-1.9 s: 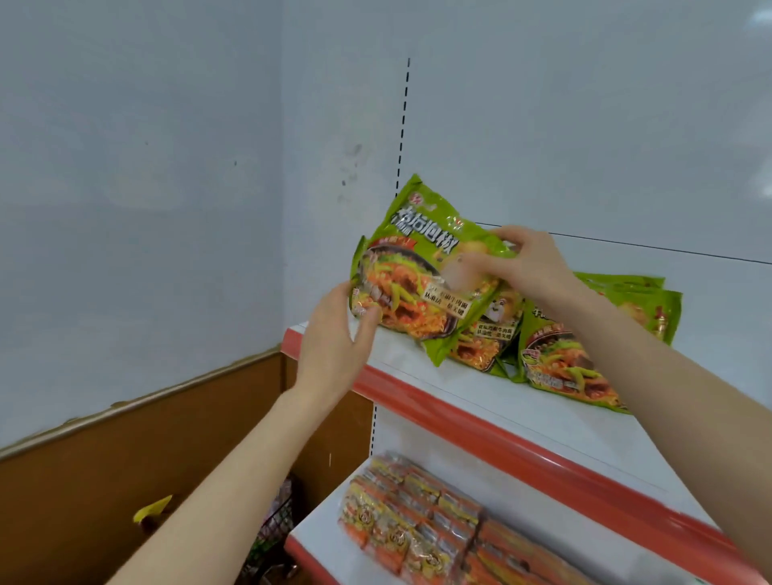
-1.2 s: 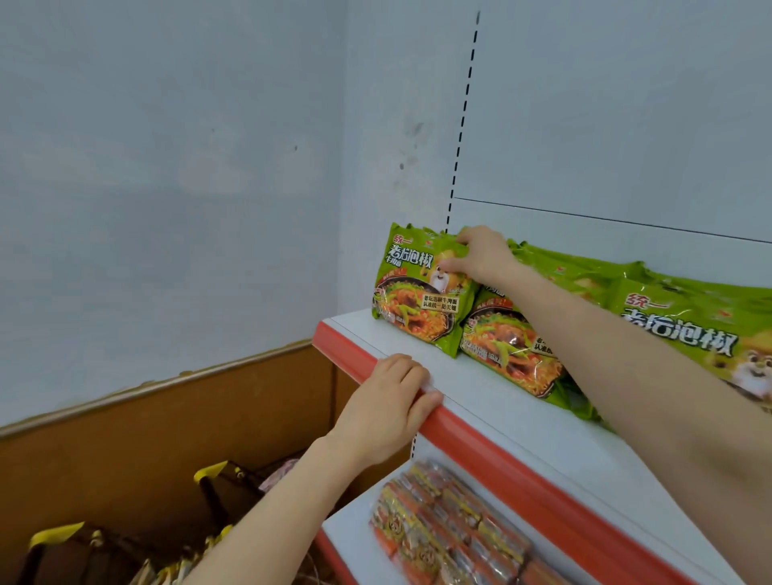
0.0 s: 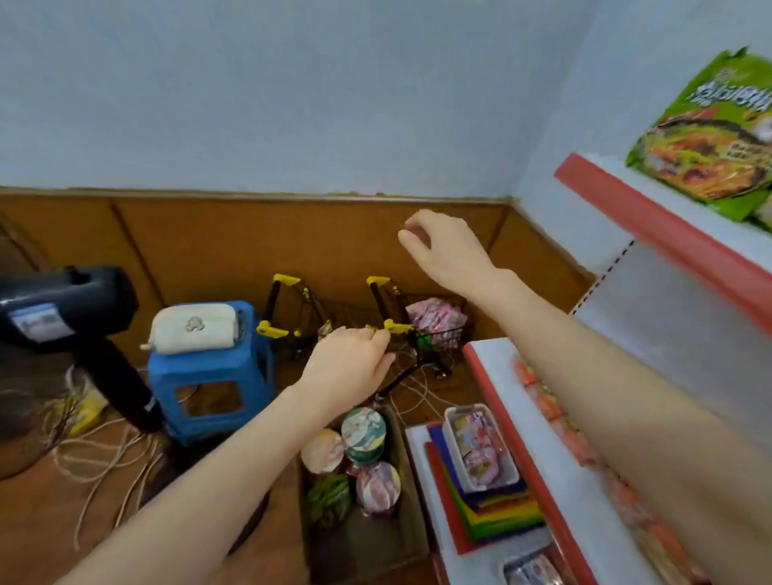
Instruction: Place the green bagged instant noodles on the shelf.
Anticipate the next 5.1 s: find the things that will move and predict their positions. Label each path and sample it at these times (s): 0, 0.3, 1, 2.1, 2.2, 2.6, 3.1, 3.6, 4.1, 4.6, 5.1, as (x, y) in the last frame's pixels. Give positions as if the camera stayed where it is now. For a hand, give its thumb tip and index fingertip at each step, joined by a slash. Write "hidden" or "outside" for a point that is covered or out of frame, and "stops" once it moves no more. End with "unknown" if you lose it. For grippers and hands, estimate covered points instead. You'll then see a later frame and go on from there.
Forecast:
green instant noodle bag: (330, 509) (330, 509) (330, 509) (325, 531) (325, 533) (341, 532) (351, 502) (416, 432) (591, 388) outside outside
green instant noodle bag: (326, 489) (326, 489) (326, 489) (334, 495) (335, 495) (345, 490) (358, 444) (395, 348) (514, 259) outside outside
left hand: (387, 359)/(378, 348) (306, 444)/(300, 430) (322, 492)/(317, 490) (314, 505)/(315, 501) (317, 506)/(317, 501) (333, 504)/(328, 497) (335, 447)/(336, 436) (365, 331)/(366, 316) (483, 205)/(479, 192) (756, 20)/(726, 15) outside
right hand: (402, 228)/(405, 223) (359, 367)/(364, 354) (362, 512)/(362, 507) (342, 537)/(343, 538) (347, 544)/(345, 540) (357, 537)/(358, 533) (377, 499)/(377, 492) (448, 428)/(452, 423) (654, 360)/(646, 367) outside outside

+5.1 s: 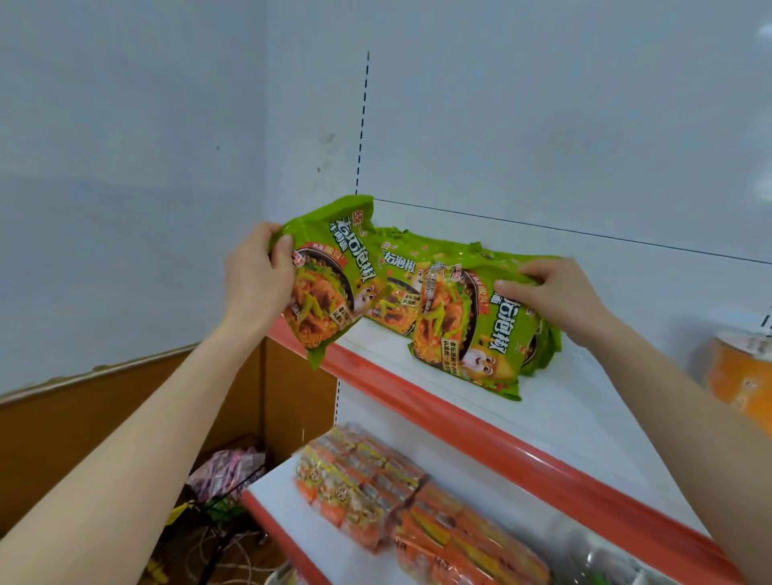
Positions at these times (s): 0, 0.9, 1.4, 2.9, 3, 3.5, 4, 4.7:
green instant noodle bag: (474, 326) (399, 269) (379, 285) (383, 286) (383, 286) (383, 286) (383, 286) hidden
green instant noodle bag: (328, 277) (269, 265) (263, 273) (487, 326) (485, 324) (478, 323) (478, 323) hidden
left hand: (281, 228)/(279, 224) (204, 223)/(208, 225) (199, 229)/(206, 233) (397, 345)/(387, 367) (397, 344)/(386, 366) (391, 346)/(375, 365) (172, 501)/(155, 533) outside
right hand: (490, 283)/(501, 278) (412, 249)/(433, 236) (387, 263)/(399, 246) (525, 296)/(524, 283) (523, 301)/(520, 288) (452, 257)/(451, 248) (174, 377)/(177, 365) outside

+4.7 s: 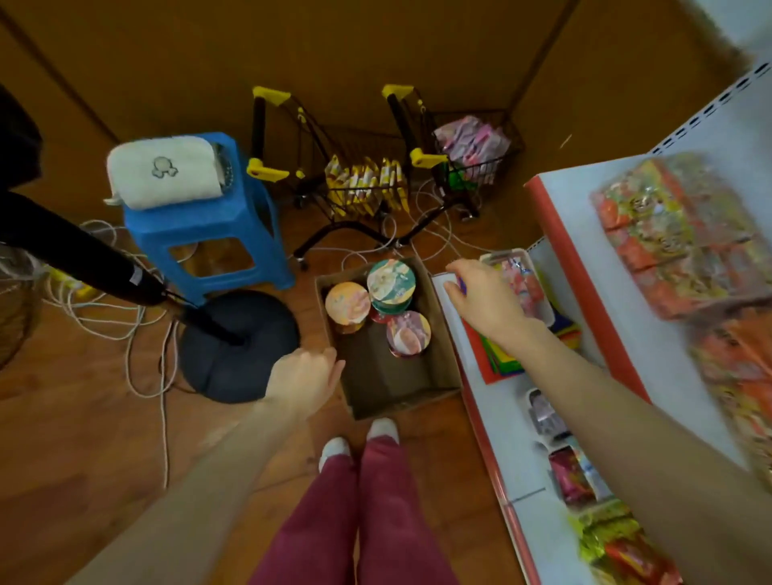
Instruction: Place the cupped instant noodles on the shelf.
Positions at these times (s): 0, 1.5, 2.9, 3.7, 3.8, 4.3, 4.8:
maroon instant noodle cup: (408, 333) (399, 356) (409, 374) (433, 397) (437, 426) hidden hidden
maroon instant noodle cup: hidden (399, 331) (376, 339) (396, 299) (411, 293) outside hidden
left hand: (340, 357)/(325, 360) (366, 332)/(364, 337) (361, 336)/(352, 341) (372, 285)/(358, 292) (382, 271)/(362, 281) unknown
right hand: (448, 280)/(450, 269) (403, 339)/(404, 333) (416, 351)/(416, 347) (466, 357)/(464, 345) (480, 380)/(477, 363) unknown

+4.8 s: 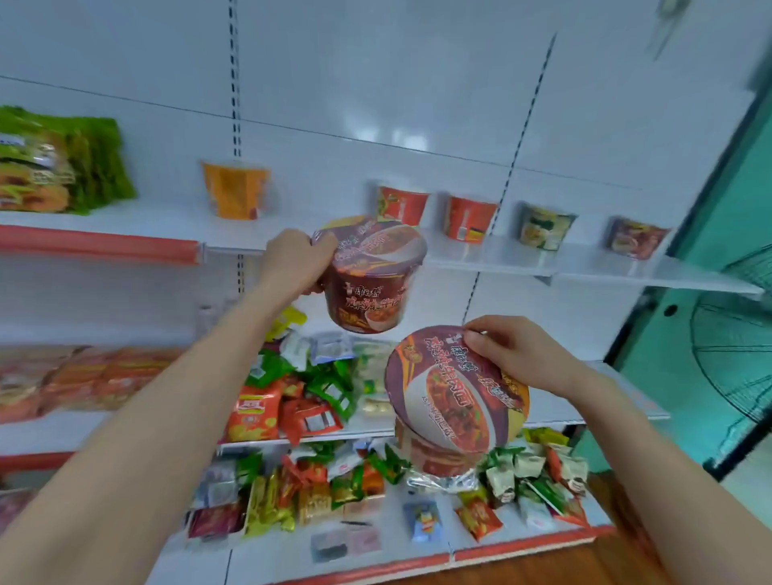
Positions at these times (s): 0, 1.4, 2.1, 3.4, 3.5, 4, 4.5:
maroon instant noodle cup: (454, 398) (731, 243) (703, 249) (676, 246) stops
maroon instant noodle cup: (370, 273) (674, 179) (662, 188) (668, 209) (668, 209) (696, 208) (696, 208)
left hand: (333, 235)/(326, 272) (669, 162)/(662, 174) (663, 171)/(654, 181) (671, 188)/(665, 199) (672, 185)/(663, 199) (698, 212)/(677, 214) (668, 248)/(644, 251)
right hand: (463, 332)/(454, 336) (744, 216)/(743, 221) (710, 227)/(708, 231) (678, 224)/(679, 230) (680, 222)/(684, 230) (732, 186)/(721, 190) (663, 192)/(652, 198)

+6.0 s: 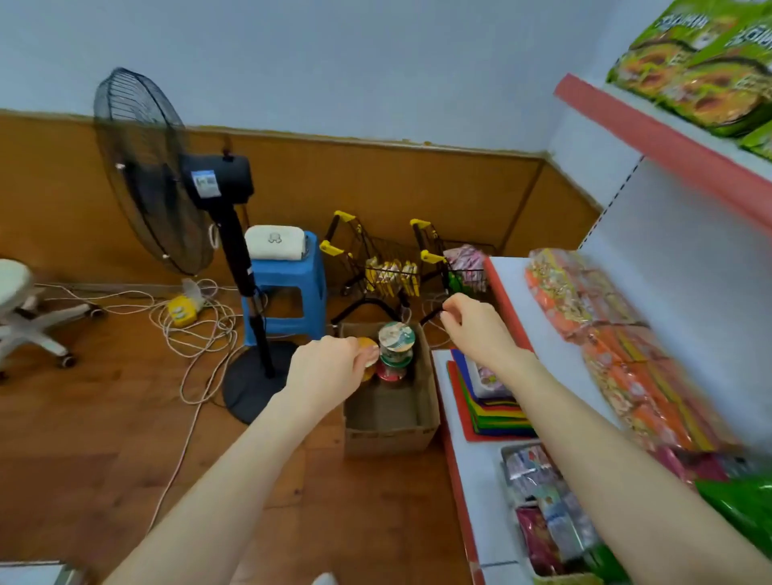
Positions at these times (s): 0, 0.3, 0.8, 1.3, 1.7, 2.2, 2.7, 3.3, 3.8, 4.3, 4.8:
orange instant noodle cup: (367, 352) (367, 352) (367, 352) (365, 348) (365, 354) (363, 353) (366, 350) (379, 331) (391, 266) (447, 197) outside
orange instant noodle cup: (368, 373) (368, 373) (368, 373) (368, 373) (368, 373) (359, 378) (362, 380) (387, 371) (399, 330) (435, 331) outside
left hand: (371, 340)/(354, 344) (376, 315)/(364, 318) (371, 313)/(362, 318) (362, 346)/(354, 339) (361, 350)/(353, 339) (360, 342)/(356, 333) (361, 338)/(356, 331) (368, 316)/(361, 314) (377, 242)/(372, 243) (434, 141)/(432, 151) outside
right hand: (443, 309)/(443, 303) (443, 296)/(444, 297) (420, 313)/(422, 314) (388, 381)/(390, 382) (377, 388)/(378, 391) (366, 379)/(372, 383) (373, 389)/(372, 388) (404, 373)/(402, 376) (423, 322)/(424, 324) (479, 307)/(482, 303) outside

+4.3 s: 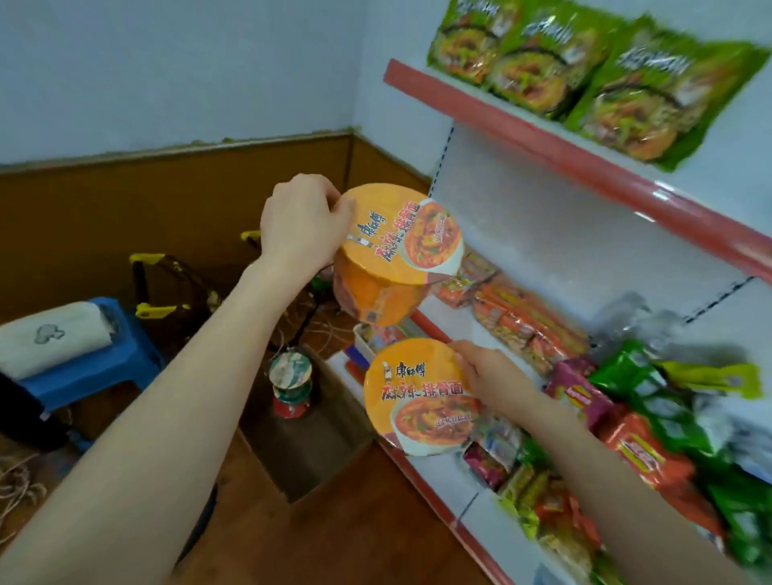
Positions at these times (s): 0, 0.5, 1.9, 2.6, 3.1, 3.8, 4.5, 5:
orange instant noodle cup: (393, 251) outside outside outside outside outside hidden hidden
orange instant noodle cup: (422, 396) outside outside outside outside outside hidden hidden
left hand: (351, 185)/(341, 193) outside outside outside outside (741, 187)/(684, 201) (298, 339)/(282, 351) (280, 371)/(276, 384)
right hand: (453, 349)/(444, 338) outside outside outside outside outside (349, 239)/(348, 238) (318, 308)/(321, 310)

